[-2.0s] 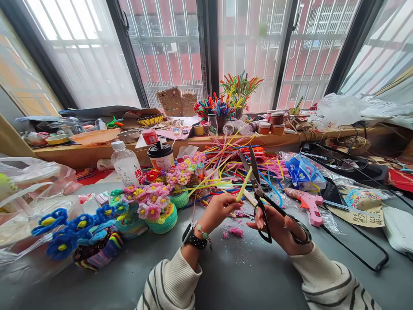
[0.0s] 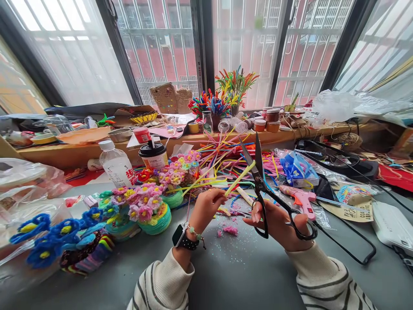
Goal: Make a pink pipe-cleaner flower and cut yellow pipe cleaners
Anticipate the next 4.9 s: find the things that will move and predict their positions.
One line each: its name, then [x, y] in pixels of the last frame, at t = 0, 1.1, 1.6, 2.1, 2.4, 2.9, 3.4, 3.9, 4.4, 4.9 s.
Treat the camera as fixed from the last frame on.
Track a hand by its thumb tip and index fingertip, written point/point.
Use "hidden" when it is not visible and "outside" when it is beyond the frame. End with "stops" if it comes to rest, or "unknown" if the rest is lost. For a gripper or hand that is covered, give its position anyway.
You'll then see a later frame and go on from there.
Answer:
large black scissors: [260, 184] [257, 188] [258, 191] [253, 189] [252, 201] [258, 189] [264, 194] [267, 191] [260, 194] [260, 194]
left hand: [225, 197]/[229, 197] [227, 202]/[230, 206] [222, 198]/[228, 199] [214, 190]/[216, 189] [216, 191]/[220, 191] [217, 193]/[222, 192] [219, 195]/[225, 197] stops
right hand: [310, 218]/[260, 210] [284, 213]/[265, 216] [289, 215]/[260, 212] [287, 229]/[256, 210] [292, 242]/[262, 228] [297, 227]/[260, 221] [305, 227]/[260, 219] [303, 230]/[266, 221] [291, 224]/[261, 219] [280, 224]/[266, 224]

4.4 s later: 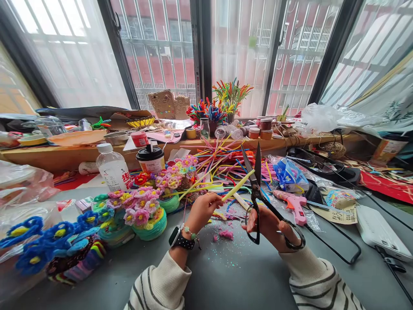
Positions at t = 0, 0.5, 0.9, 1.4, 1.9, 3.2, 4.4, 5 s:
large black scissors: [256, 189] [256, 190] [269, 188] [259, 194] [278, 217] [292, 233] stops
bunch of yellow pipe-cleaner pieces: [237, 186] [237, 185] [231, 178] [193, 163] [200, 166] [202, 168] [218, 169] [210, 163]
long yellow pipe cleaner: hidden hidden hidden hidden hidden hidden [259, 188] [230, 200]
left hand: [220, 201]/[225, 205] [218, 200]/[222, 204] [214, 196]/[217, 196] [197, 184]/[200, 181] [191, 185]/[195, 185] [189, 186]/[194, 183] [215, 191]/[216, 191] [211, 189]/[212, 186]
right hand: [284, 224]/[256, 221] [274, 224]/[261, 225] [271, 205]/[270, 216] [261, 206]/[261, 217] [279, 230]/[279, 225] [238, 200]/[235, 207] [268, 184]/[258, 187] [243, 195]/[238, 196]

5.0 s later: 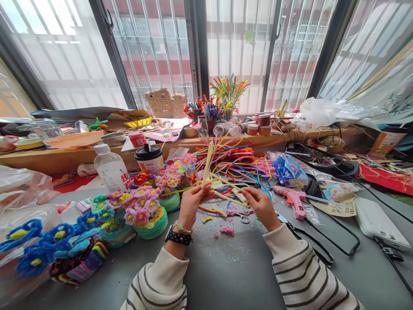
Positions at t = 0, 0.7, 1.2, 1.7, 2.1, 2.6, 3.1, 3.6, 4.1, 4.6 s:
bunch of yellow pipe-cleaner pieces: [208, 162] [212, 164] [214, 167] [214, 169] [213, 168] [203, 165] [206, 169] [197, 170] [196, 168] [197, 173]
long yellow pipe cleaner: [229, 197] [224, 192] [224, 195] [221, 197] [222, 197] [220, 194] [221, 191] stops
left hand: [211, 187]/[211, 184] [210, 187]/[210, 186] [212, 188]/[213, 187] [212, 188]/[212, 188] [212, 188]/[212, 187] [205, 184]/[206, 186] [205, 184]/[209, 187] [203, 185]/[204, 183] [199, 180]/[202, 190] [205, 185]/[205, 179]
right hand: [242, 193]/[238, 193] [243, 192]/[238, 195] [232, 202]/[229, 196] [227, 207]/[231, 216] [230, 205]/[230, 212] [233, 199]/[238, 215] [237, 196]/[239, 212] [236, 197]/[235, 209] [237, 197]/[234, 202] [237, 197]/[233, 203]

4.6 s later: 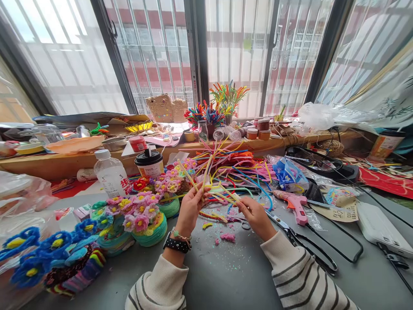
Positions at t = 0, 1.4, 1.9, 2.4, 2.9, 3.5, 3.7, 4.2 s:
large black scissors: [290, 233] [290, 233] [290, 233] [290, 233] [290, 233] [291, 236] [289, 234] [247, 195]
bunch of yellow pipe-cleaner pieces: [197, 178] [205, 184] [191, 182] [194, 183] [184, 181] [188, 181] [187, 181] [185, 183]
long yellow pipe cleaner: [223, 195] [224, 203] [220, 199] [220, 201] [212, 193] [221, 184] [219, 183] [217, 180]
left hand: [206, 190]/[206, 184] [217, 196]/[217, 196] [208, 189]/[208, 192] [208, 188]/[207, 193] [199, 186]/[198, 192] [203, 189]/[201, 190] stops
right hand: [238, 203]/[234, 209] [233, 209]/[230, 215] [235, 206]/[233, 219] [230, 210]/[239, 222] [241, 232]/[246, 241] [312, 259]/[308, 254] [296, 247]/[306, 254] [249, 209]/[243, 213]

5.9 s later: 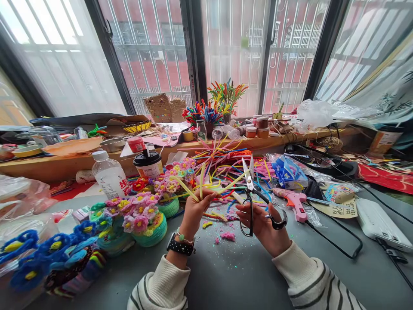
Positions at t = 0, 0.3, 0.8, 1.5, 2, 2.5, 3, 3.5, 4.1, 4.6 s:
large black scissors: [250, 187] [250, 187] [256, 188] [257, 188] [255, 187] [253, 191] [259, 191] [284, 217] [286, 220] [286, 220]
bunch of yellow pipe-cleaner pieces: [197, 186] [194, 185] [188, 185] [185, 184] [189, 185] [184, 183] [183, 183] [190, 181] [198, 182] [197, 183]
long yellow pipe cleaner: [230, 184] [230, 182] [231, 181] [230, 178] [228, 179] [225, 180] [216, 183] [218, 187] [223, 190] [224, 191]
left hand: [216, 194]/[215, 196] [213, 193]/[212, 195] [209, 191]/[208, 193] [205, 188]/[206, 191] [206, 188]/[206, 192] [202, 187]/[202, 192] [200, 187]/[200, 189] [201, 186]/[203, 190] [207, 190]/[208, 194] [207, 190]/[208, 190]
right hand: [269, 202]/[248, 208] [267, 201]/[254, 205] [279, 201]/[266, 216] [283, 211]/[268, 223] [279, 208]/[263, 220] [269, 215]/[262, 225] [263, 205]/[263, 216] [293, 231]/[294, 232] [230, 190]/[231, 194] [237, 191]/[236, 195]

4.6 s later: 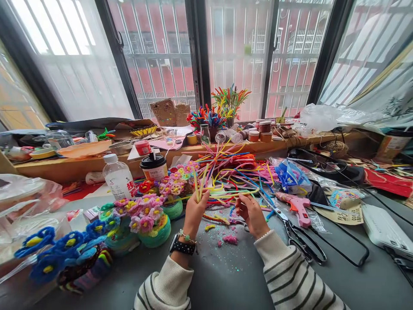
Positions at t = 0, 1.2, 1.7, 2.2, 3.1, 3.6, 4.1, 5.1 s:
bunch of yellow pipe-cleaner pieces: [200, 186] [200, 184] [208, 188] [215, 192] [224, 198] [229, 204] [224, 196] [213, 191]
long yellow pipe cleaner: [227, 195] [225, 196] [230, 196] [237, 197] [244, 202] [244, 203] [240, 194] hidden
left hand: [211, 193]/[211, 193] [206, 192]/[207, 194] [216, 196]/[215, 205] [224, 202]/[221, 214] [230, 211]/[227, 219] [234, 218]/[229, 225] [228, 207]/[225, 215] [222, 201]/[222, 196]
right hand: [240, 195]/[239, 198] [252, 189]/[249, 187] [253, 189]/[254, 187] [258, 186]/[260, 186] [258, 187]/[260, 187] [260, 188]/[261, 187] [251, 190]/[251, 188] [230, 202]/[229, 208]

